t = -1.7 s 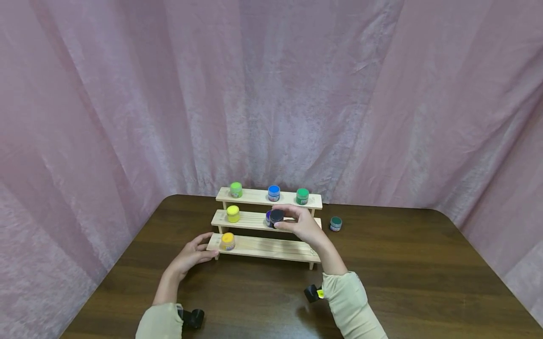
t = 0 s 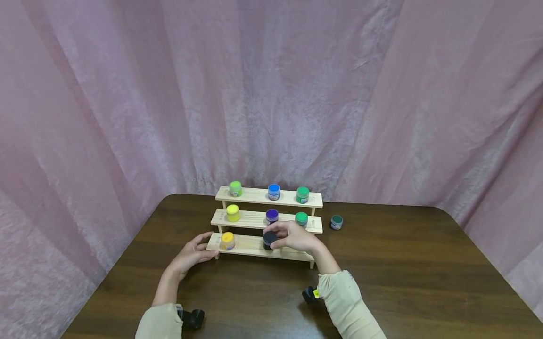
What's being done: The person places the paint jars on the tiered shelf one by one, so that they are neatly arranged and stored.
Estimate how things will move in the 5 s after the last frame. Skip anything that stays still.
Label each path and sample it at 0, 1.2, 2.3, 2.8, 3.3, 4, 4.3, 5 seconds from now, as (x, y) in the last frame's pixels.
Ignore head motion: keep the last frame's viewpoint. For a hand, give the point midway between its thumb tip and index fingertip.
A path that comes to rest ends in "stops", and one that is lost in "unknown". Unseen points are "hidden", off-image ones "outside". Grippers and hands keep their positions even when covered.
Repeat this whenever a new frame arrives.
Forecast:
right hand: (265, 238) (264, 241) (267, 229) (272, 220) (290, 205) (319, 191) (323, 191) (330, 197)

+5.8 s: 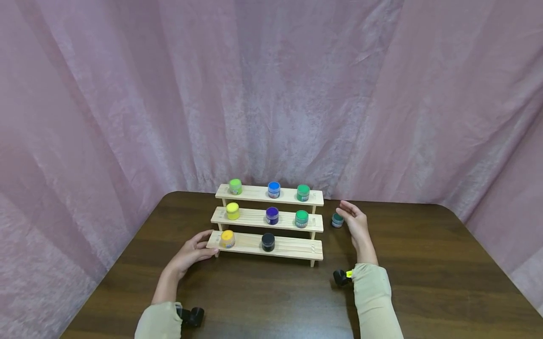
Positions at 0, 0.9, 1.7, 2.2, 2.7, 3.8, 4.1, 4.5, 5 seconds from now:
dark green paint jar: (337, 220) (338, 221) (338, 220) (342, 211) (344, 200) (325, 201) (320, 207) (314, 214) (308, 222)
right hand: (336, 204) (333, 214) (334, 214) (337, 204) (339, 193) (321, 195) (314, 201) (308, 209) (302, 216)

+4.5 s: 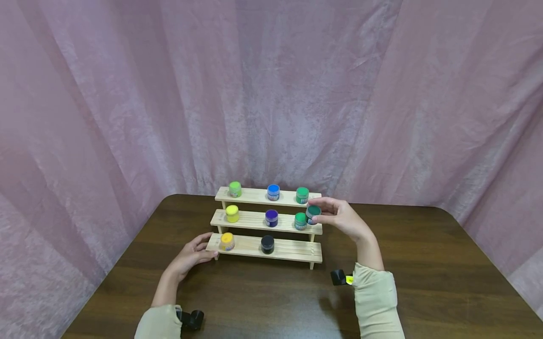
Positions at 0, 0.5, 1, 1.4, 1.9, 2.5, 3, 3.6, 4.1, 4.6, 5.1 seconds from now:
dark green paint jar: (313, 215) (308, 223) (305, 227) (304, 231) (304, 236) (303, 246) (302, 247) stops
right hand: (308, 210) (301, 218) (300, 225) (298, 228) (298, 233) (297, 243) (296, 245) (295, 245) (294, 248) (293, 246) (293, 243)

